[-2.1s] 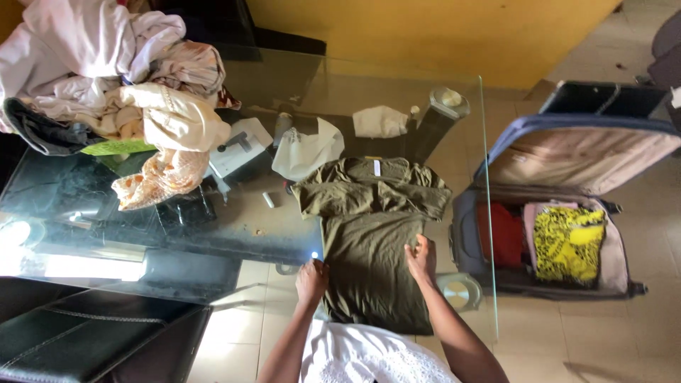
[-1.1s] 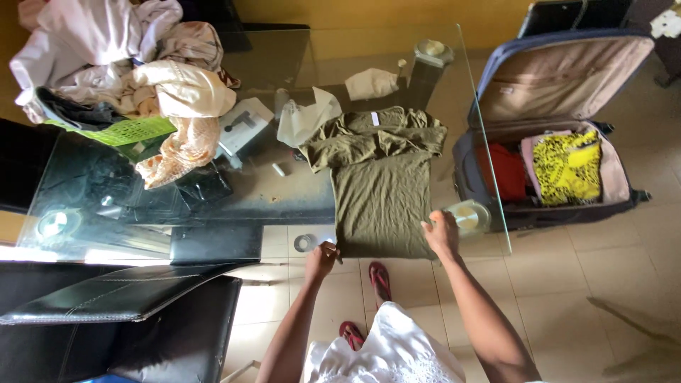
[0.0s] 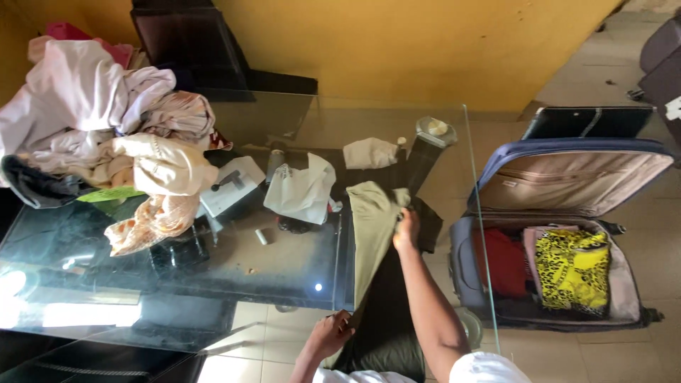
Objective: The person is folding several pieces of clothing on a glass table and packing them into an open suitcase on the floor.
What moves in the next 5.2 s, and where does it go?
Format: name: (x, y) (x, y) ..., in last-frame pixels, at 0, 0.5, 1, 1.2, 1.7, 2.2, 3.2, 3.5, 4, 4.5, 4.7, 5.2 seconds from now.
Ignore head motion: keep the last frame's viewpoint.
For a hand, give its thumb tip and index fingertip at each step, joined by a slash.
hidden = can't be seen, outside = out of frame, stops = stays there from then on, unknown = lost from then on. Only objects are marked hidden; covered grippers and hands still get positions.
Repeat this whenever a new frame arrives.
olive green T-shirt: (385, 266) (410, 279) (394, 301) (394, 303) (406, 312) (407, 334) (403, 275) (399, 264) (399, 251) (419, 261) (499, 266) (619, 246)
left hand: (352, 331)/(347, 322) (376, 337)/(372, 329) outside (385, 369)/(377, 365) (362, 362)/(361, 369) outside (365, 310)/(376, 297) (370, 312)/(375, 303) (362, 228)/(351, 226) (394, 255)/(391, 252) (423, 250)/(422, 246) (506, 235)/(501, 233)
right hand: (402, 207)/(401, 206) (412, 267)/(414, 270) (421, 328)/(424, 328) (422, 344)/(426, 341) (419, 362)/(416, 359) (414, 372)/(412, 368) (417, 323)/(404, 302) (415, 314)/(410, 306) (414, 230)/(428, 225) (414, 265)/(411, 258) (487, 273)/(480, 265) (602, 254)/(603, 251)

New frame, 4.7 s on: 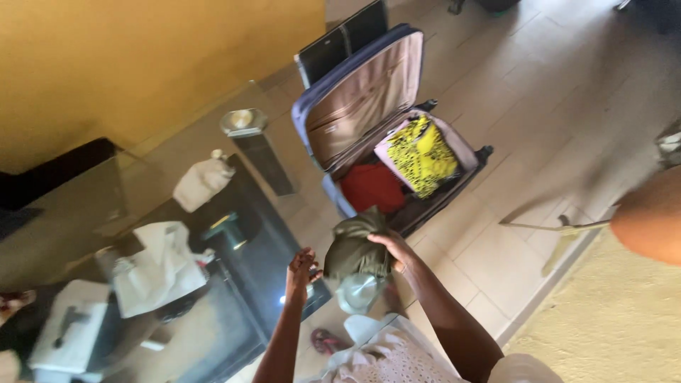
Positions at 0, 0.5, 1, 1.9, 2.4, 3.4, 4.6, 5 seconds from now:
olive green T-shirt: (358, 247) (436, 151) (424, 149) hidden hidden (420, 172) stops
cream satin pillowcase: outside outside outside outside outside outside (223, 260) (205, 292)
left hand: (312, 254)/(312, 248) (368, 190)/(365, 188) (364, 183)/(360, 182) (212, 303)/(210, 300) outside/(1, 340) outside (167, 262)/(168, 244) (131, 263)/(134, 258)
right hand: (366, 240)/(361, 234) (439, 153)/(440, 149) (421, 157)/(425, 156) (241, 276)/(239, 278) (176, 331)/(178, 331) (162, 321)/(164, 320) (211, 221)/(202, 194) (223, 251)/(188, 203)

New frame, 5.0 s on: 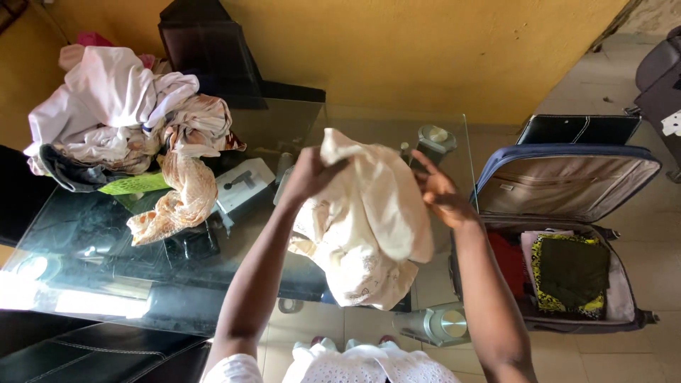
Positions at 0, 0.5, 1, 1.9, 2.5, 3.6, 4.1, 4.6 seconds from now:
cream satin pillowcase: (364, 218) (384, 218) (377, 42) (339, 178) (338, 183) (334, 188) (342, 196) (356, 177)
small yellow T-shirt: hidden hidden (406, 220) (406, 220) (405, 232) (188, 264) (203, 245) (203, 245)
left hand: (349, 162)/(346, 161) (311, 206)/(305, 199) (222, 18)/outside (283, 266)/(277, 252) (325, 286)/(322, 265) (227, 253)/(206, 243) (281, 289)/(287, 275) (280, 207)/(270, 203)
right hand: (428, 193)/(413, 149) (461, 151)/(471, 147) (555, 4)/outside (422, 242)/(432, 231) (423, 219)/(439, 208) (400, 248)/(417, 231) (430, 263)/(432, 261) (461, 211)/(461, 205)

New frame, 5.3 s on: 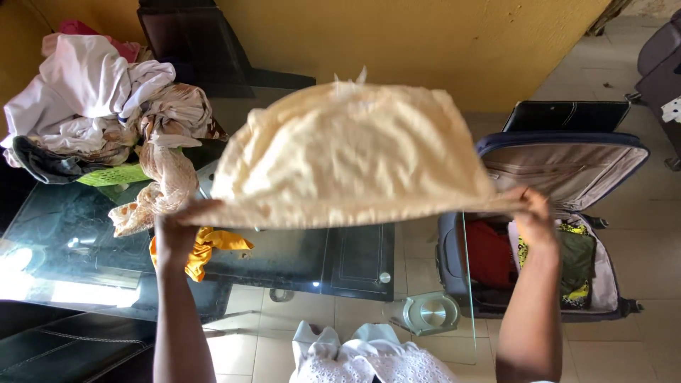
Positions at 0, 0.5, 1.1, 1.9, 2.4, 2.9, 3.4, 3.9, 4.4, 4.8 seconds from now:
cream satin pillowcase: (353, 157) (358, 223) (367, 223) (369, 208) (359, 213) (360, 235) (368, 239) (361, 239) (358, 235) (320, 221)
left hand: (205, 212)/(215, 204) (251, 297)/(256, 289) (271, 181)/(266, 179) (308, 217)/(299, 204) (279, 250)/(279, 246) (285, 208)/(275, 201) (353, 248)/(342, 224) (332, 241)/(316, 219) (354, 253)/(354, 238) (288, 209)/(311, 207)
right hand: (504, 205)/(508, 200) (469, 286)/(462, 276) (462, 190)/(467, 188) (419, 224)/(429, 206) (433, 257)/(426, 250) (430, 223)/(432, 212) (391, 252)/(406, 231) (438, 257)/(458, 261) (435, 238)/(437, 236) (312, 236)/(313, 224)

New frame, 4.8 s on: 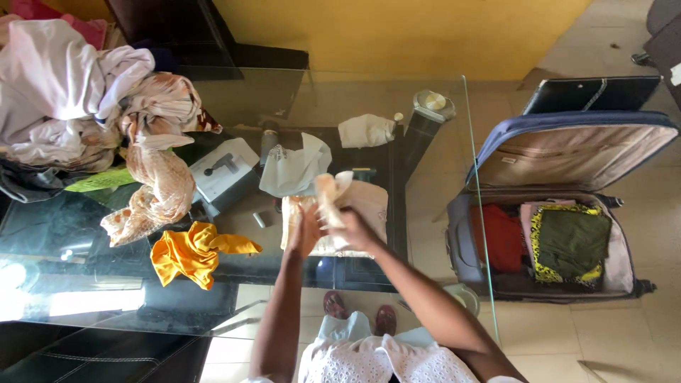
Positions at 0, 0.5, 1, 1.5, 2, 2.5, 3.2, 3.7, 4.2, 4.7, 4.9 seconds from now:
cream satin pillowcase: (338, 216) (331, 226) (334, 229) (341, 231) (361, 224) (361, 232) (372, 274) (395, 301) (280, 263) (114, 294) (123, 288)
small yellow T-shirt: (193, 253) (193, 253) (193, 253) (193, 253) (193, 253) (193, 253) (193, 253) (193, 253) (193, 253) (210, 253) (210, 250)
left hand: (304, 205)/(327, 200) (299, 226)/(290, 219) (304, 222)/(279, 219) (331, 227)/(320, 215) (364, 219)/(365, 198) (369, 214)/(368, 191) (376, 257)/(358, 232) (398, 261)/(384, 253) (234, 276)/(245, 271) (104, 324)/(108, 320) (120, 311)/(126, 311)
right hand: (331, 233)/(331, 218) (341, 241)/(347, 212) (342, 246)/(347, 217) (340, 229)/(339, 209) (373, 220)/(396, 203) (366, 237)/(381, 217) (378, 279)/(372, 251) (404, 306)/(391, 284) (368, 269)/(363, 255) (264, 271)/(267, 265) (245, 263)/(244, 252)

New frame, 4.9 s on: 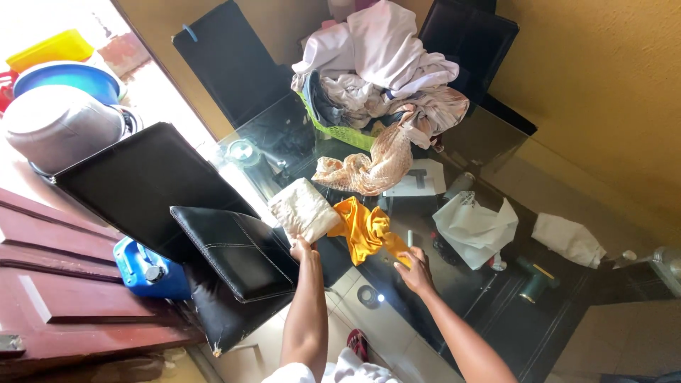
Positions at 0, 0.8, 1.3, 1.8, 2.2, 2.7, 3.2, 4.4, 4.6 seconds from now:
cream satin pillowcase: (303, 211) (290, 204) stops
small yellow T-shirt: (364, 229) (464, 255) (524, 305) (527, 333) (507, 310) (507, 288) (612, 219) (572, 219) (505, 269)
left hand: (294, 226)/(293, 228) (433, 245)/(442, 230) (529, 300)/(528, 278) (613, 324)/(622, 309) (621, 316)/(624, 302) (518, 215)/(500, 216) (560, 198)/(550, 200) (511, 202)/(516, 205) (458, 279)/(461, 275)
right hand: (395, 264)/(400, 254) (522, 243)/(528, 236) (605, 305)/(626, 297) (593, 327)/(624, 303) (589, 343)/(607, 322) (619, 336)/(624, 339) outside (660, 311)/(667, 303) (539, 351)/(544, 347)

